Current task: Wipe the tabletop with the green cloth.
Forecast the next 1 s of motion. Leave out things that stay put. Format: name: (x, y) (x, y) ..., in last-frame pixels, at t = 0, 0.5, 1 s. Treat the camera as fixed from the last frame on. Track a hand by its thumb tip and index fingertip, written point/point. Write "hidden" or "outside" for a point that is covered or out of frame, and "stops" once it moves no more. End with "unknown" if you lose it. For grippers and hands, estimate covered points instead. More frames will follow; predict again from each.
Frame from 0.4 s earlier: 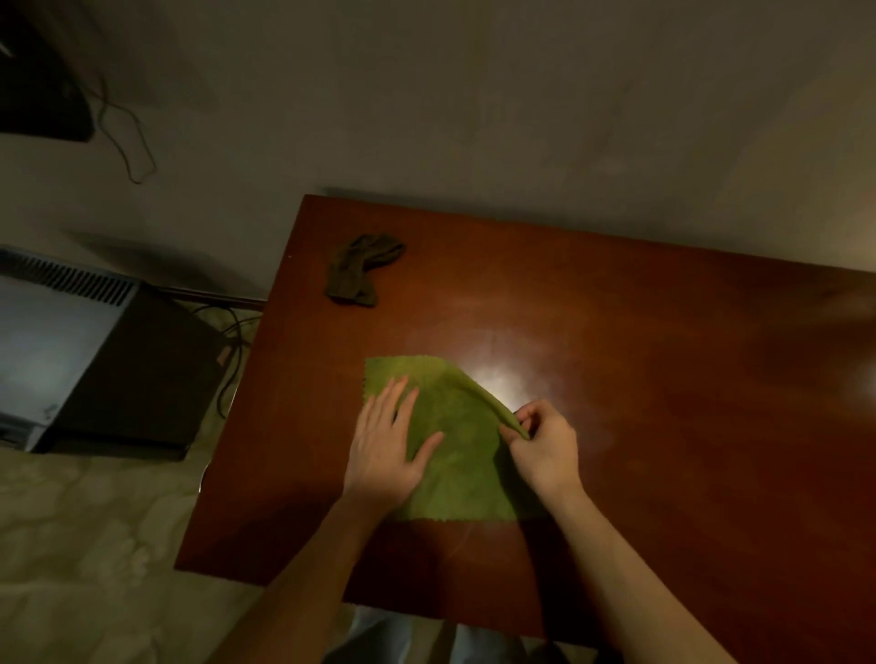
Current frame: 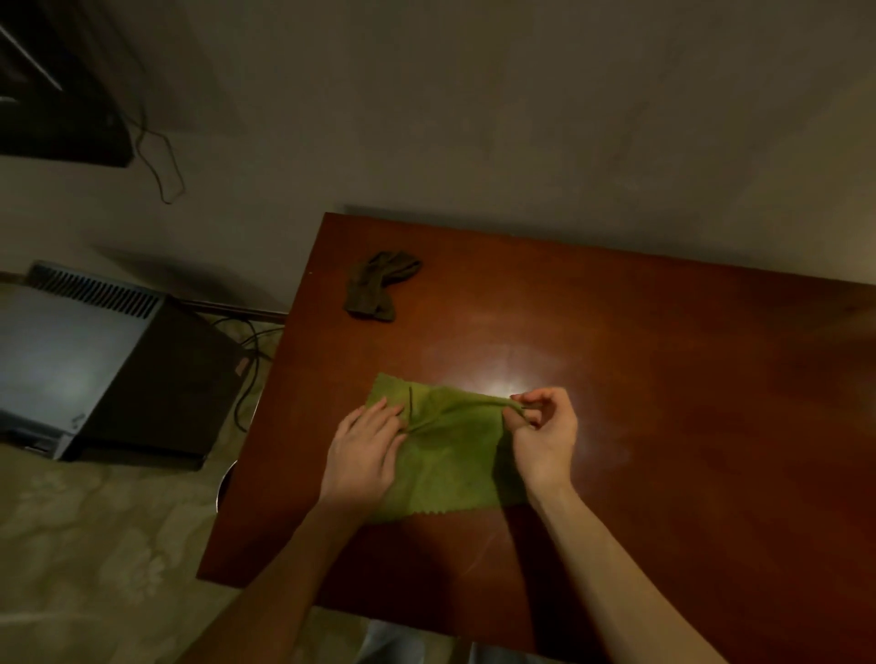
green cloth: (445, 449) (418, 382) (405, 362)
left hand: (400, 435)/(404, 428) (406, 391)/(386, 351) (398, 361)/(384, 333)
right hand: (505, 415)/(523, 404) (429, 394)/(438, 358) (422, 364)/(420, 332)

